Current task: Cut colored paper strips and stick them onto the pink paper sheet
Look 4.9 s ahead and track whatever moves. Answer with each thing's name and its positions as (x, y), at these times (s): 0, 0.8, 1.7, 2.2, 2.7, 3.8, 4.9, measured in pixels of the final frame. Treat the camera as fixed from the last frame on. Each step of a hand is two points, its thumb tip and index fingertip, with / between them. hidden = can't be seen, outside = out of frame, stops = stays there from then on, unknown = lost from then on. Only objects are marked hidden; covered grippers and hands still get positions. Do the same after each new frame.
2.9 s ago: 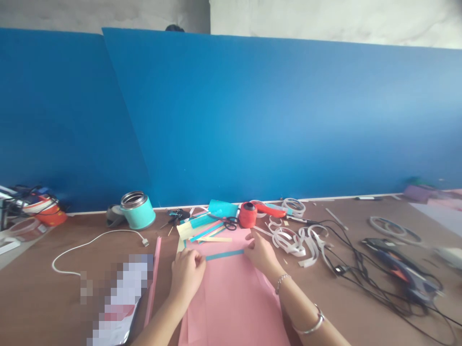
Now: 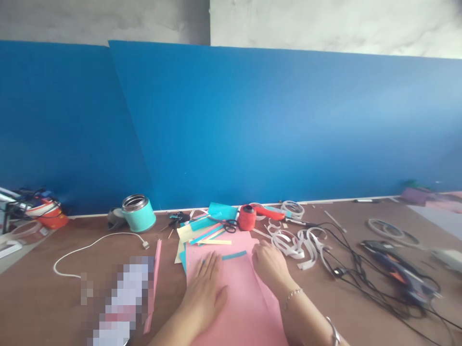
blue paper strip: (228, 257) (217, 255) stops
yellow paper strip: (215, 242) (215, 251) (216, 253) (216, 258) stops
left hand: (224, 287)/(223, 258) (203, 258)/(205, 239) (198, 254)/(199, 260) (196, 253)/(197, 257) (195, 255)/(196, 255) (198, 255)/(198, 260) (196, 261)/(198, 258)
right hand: (258, 255)/(251, 253) (234, 252)/(229, 257) (241, 255)/(237, 259) (241, 259)/(236, 261) (241, 260)/(236, 263) (241, 257)/(236, 257) (242, 256)/(237, 258)

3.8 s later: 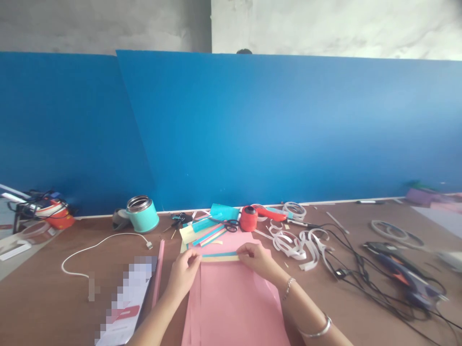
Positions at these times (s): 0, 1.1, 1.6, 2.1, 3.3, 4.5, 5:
left hand: (200, 255)/(201, 260) (199, 261)/(201, 258) (200, 267)/(204, 257) (199, 263)/(203, 258) (200, 259)/(204, 259) stops

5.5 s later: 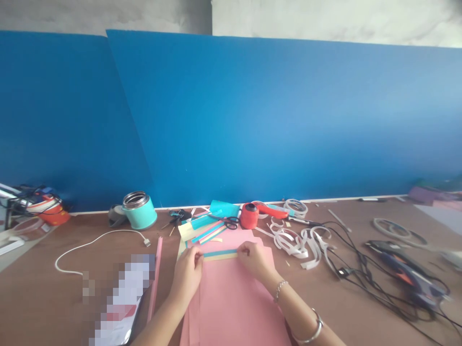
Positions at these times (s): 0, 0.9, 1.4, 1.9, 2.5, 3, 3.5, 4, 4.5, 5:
yellow paper strip: (219, 258) (220, 257) (220, 257) (221, 257) (222, 257) (221, 257) (221, 257) (224, 240) stops
left hand: (199, 257)/(202, 257) (199, 257)/(203, 257) (199, 256)/(203, 256) (199, 256)/(203, 256) (198, 257)/(202, 257) (198, 257)/(202, 257) (226, 278)/(233, 257) (214, 280)/(205, 259) (208, 278)/(205, 257) (214, 275)/(217, 255)
right hand: (244, 253)/(239, 254) (247, 255)/(241, 254) (247, 254)/(241, 255) (247, 254)/(241, 256) (252, 252)/(249, 254) (240, 249)/(250, 251) (245, 249)/(250, 249) (245, 248)/(250, 247) (234, 271)/(233, 248) (238, 261)/(230, 251)

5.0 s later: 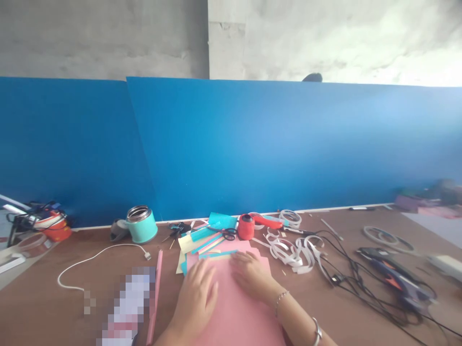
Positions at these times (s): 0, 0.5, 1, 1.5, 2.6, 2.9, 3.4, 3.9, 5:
left hand: (214, 287)/(216, 267) (224, 303)/(229, 279) (222, 300)/(227, 280) (198, 259)/(203, 241) (194, 252)/(201, 249) (197, 249)/(201, 249) (191, 259)/(201, 250) (240, 329)/(243, 287) unknown
right hand: (237, 273)/(228, 263) (245, 261)/(237, 257) (255, 253)/(247, 247) (242, 264)/(234, 262) (242, 263)/(235, 263) (242, 263)/(234, 261) (255, 252)/(247, 247) (271, 245)/(264, 243) (276, 235)/(276, 237)

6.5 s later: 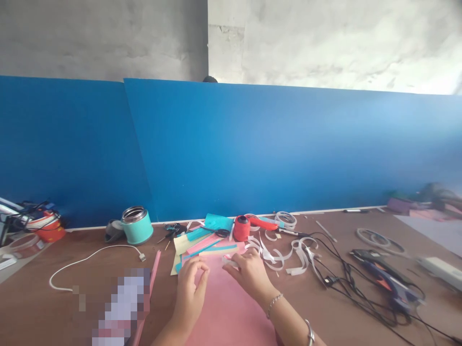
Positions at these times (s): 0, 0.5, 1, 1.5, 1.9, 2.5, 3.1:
curled white tape strip: (230, 261) (237, 235) (255, 223) (252, 223) (259, 224) (243, 234) (220, 251)
left hand: (206, 271)/(208, 274) (215, 257)/(201, 232) (229, 234)/(229, 230) (249, 249)/(245, 234) (224, 221)/(223, 219) (234, 223)/(235, 226) (199, 244)/(200, 247)
right hand: (226, 264)/(233, 270) (251, 238)/(247, 248) (270, 233)/(266, 239) (268, 233)/(263, 238) (274, 233)/(271, 238) (251, 241)/(249, 252) (241, 255)/(238, 263)

